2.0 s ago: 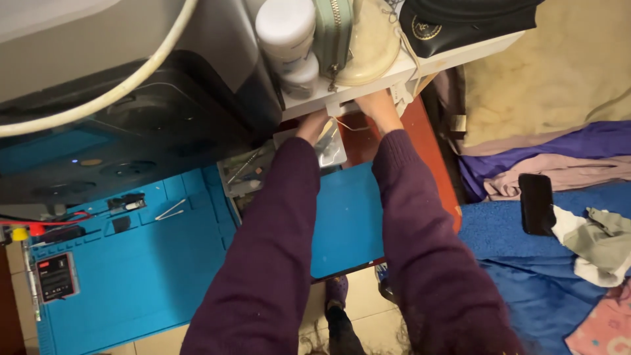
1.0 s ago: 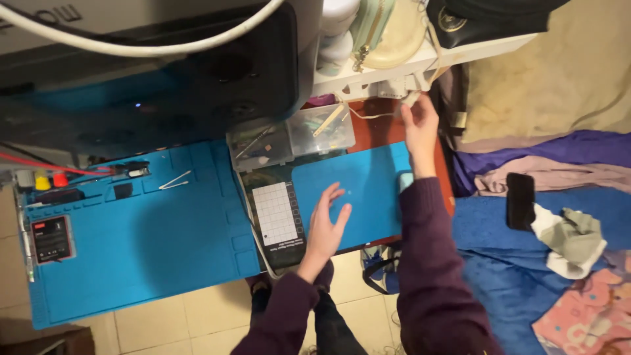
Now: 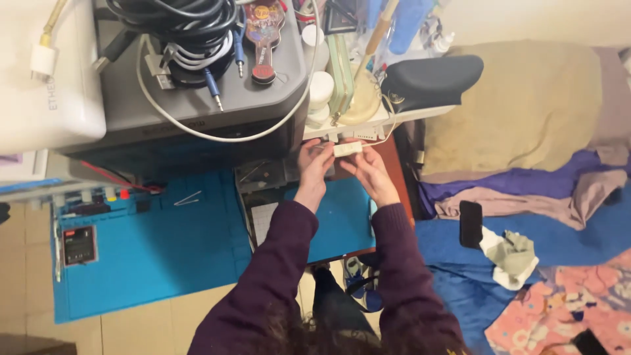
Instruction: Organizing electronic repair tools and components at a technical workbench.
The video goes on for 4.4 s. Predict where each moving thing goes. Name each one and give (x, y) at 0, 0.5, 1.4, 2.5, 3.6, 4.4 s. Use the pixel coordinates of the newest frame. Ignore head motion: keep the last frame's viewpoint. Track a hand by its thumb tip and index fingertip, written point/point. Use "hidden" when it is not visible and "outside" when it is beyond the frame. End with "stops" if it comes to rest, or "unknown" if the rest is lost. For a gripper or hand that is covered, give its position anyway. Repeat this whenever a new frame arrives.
white inline switch with cord: (348, 149) (352, 145) (367, 136) (356, 136) (351, 135) (354, 142)
left hand: (330, 147)/(319, 141) (337, 153)/(325, 144) (336, 137)/(327, 146) (338, 137)/(327, 153) (339, 135)/(326, 151) (331, 157)/(325, 152)
right hand: (358, 150)/(348, 140) (354, 149)/(355, 137) (374, 155)/(377, 145) (384, 133)/(382, 129) (377, 137)/(373, 128) (358, 134)/(351, 137)

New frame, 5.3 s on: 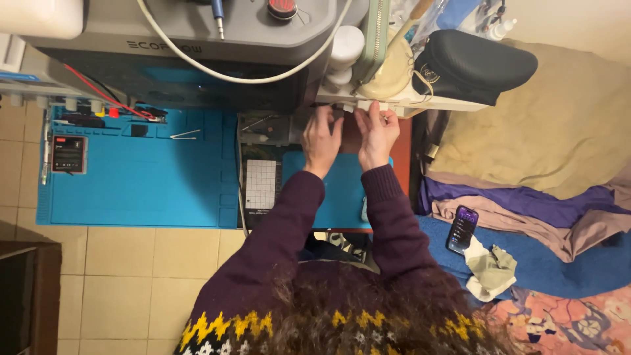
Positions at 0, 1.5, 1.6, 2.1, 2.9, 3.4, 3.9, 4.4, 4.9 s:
white inline switch with cord: (369, 106) (369, 105) (368, 105) (371, 105) (369, 103) (370, 102) (370, 101) (385, 103) (384, 99)
left hand: (341, 117)/(331, 109) (348, 101)/(349, 105) (345, 101)/(348, 103) (348, 103)/(350, 103) (350, 99)/(350, 104) (353, 97)/(352, 103) (365, 117)/(359, 119) (387, 119)/(395, 100) (387, 113)/(389, 105)
right hand: (377, 103)/(378, 108) (377, 105)/(378, 112) (377, 102)/(377, 110) (380, 102)/(382, 108) (378, 99)/(381, 107) (380, 98)/(380, 104) (402, 110)/(394, 115) (397, 113)/(394, 117) (399, 102)/(397, 105)

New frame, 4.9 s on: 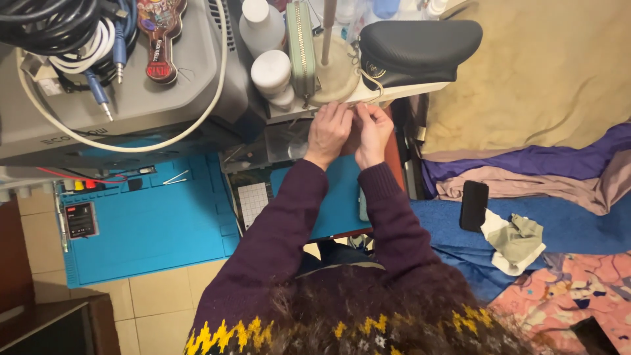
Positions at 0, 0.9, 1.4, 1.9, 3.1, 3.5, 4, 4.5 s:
white inline switch with cord: (345, 106) (344, 106) (343, 106) (329, 113) (323, 116) (321, 116) (335, 106) (335, 106)
left hand: (348, 120)/(348, 112) (345, 119)/(348, 112) (348, 121)/(354, 107) (343, 128)/(357, 100) (370, 110)/(370, 100) (368, 113)/(368, 103) (287, 224)/(284, 228) (240, 250)/(230, 240)
right hand: (361, 105)/(359, 108) (365, 103)/(362, 107) (362, 103)/(360, 108) (360, 105)/(352, 103) (365, 109)/(358, 102) (360, 108)/(356, 101) (330, 169)/(324, 173) (275, 243)/(261, 218)

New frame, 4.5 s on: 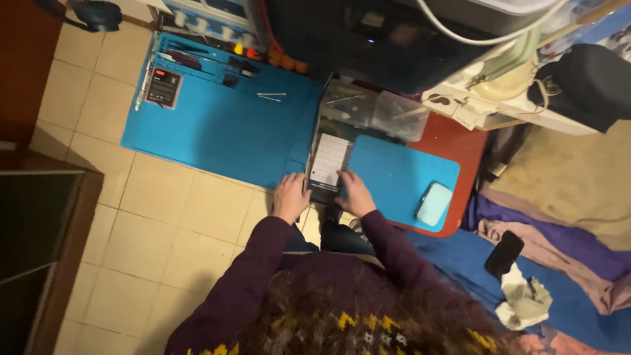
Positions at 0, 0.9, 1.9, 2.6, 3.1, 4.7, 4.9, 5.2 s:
bundle of white and black cables: (311, 158) (313, 150) (316, 146) (312, 142) (321, 135) (314, 116) (312, 118) (332, 133)
left hand: (309, 190)/(305, 177) (297, 169)/(298, 169) (328, 118)/(327, 126) (328, 114)/(325, 114) (323, 89)/(326, 84) (328, 72)/(334, 73) (332, 68)/(337, 51) (298, 23)/(320, 28)
right hand: (337, 200)/(338, 171) (303, 173)/(315, 171) (308, 159)/(307, 170) (327, 121)/(314, 113) (326, 99)/(324, 103) (317, 108)/(310, 122) (318, 119)/(311, 134) (343, 145)/(344, 153)

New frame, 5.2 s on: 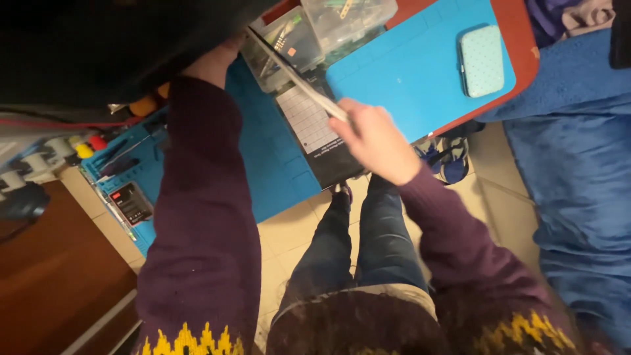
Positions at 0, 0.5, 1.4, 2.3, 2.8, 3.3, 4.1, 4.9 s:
bundle of white and black cables: (315, 97) outside outside outside outside outside outside outside
clear plastic organizer box: (314, 33) (314, 33) (314, 33) (314, 33) (314, 33) (314, 33) (314, 33) (330, 34)
left hand: (178, 22)/(203, 0) (239, 9)/outside (331, 10)/outside outside outside (307, 20)/(308, 8) (341, 81)/(309, 73) (299, 80)/(266, 68)
right hand: (332, 119)/(343, 124) (564, 10)/(570, 10) outside outside outside outside outside (382, 20)/outside

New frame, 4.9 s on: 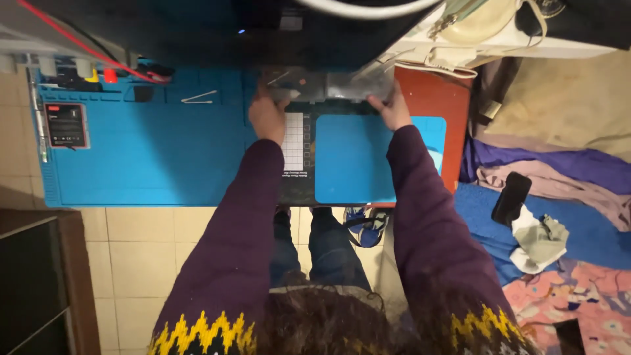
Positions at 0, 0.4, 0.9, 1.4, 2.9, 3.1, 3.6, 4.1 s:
light blue dotted case: (436, 163) (436, 163) (436, 163) (436, 163) (378, 143) (390, 102) (408, 50) (415, 78)
left hand: (285, 103)/(265, 78) (282, 94)/(259, 71) (272, 145)/(261, 125) (276, 178)/(274, 158) (373, 154)/(372, 148) (390, 106)/(390, 109) (386, 70)/(389, 53) (386, 78)/(387, 65)
right hand: (367, 98)/(384, 74) (367, 89)/(383, 70) (357, 137)/(363, 129) (300, 176)/(298, 154) (367, 164)/(395, 158) (397, 137)/(405, 127) (437, 63)/(441, 50) (433, 105)/(436, 91)

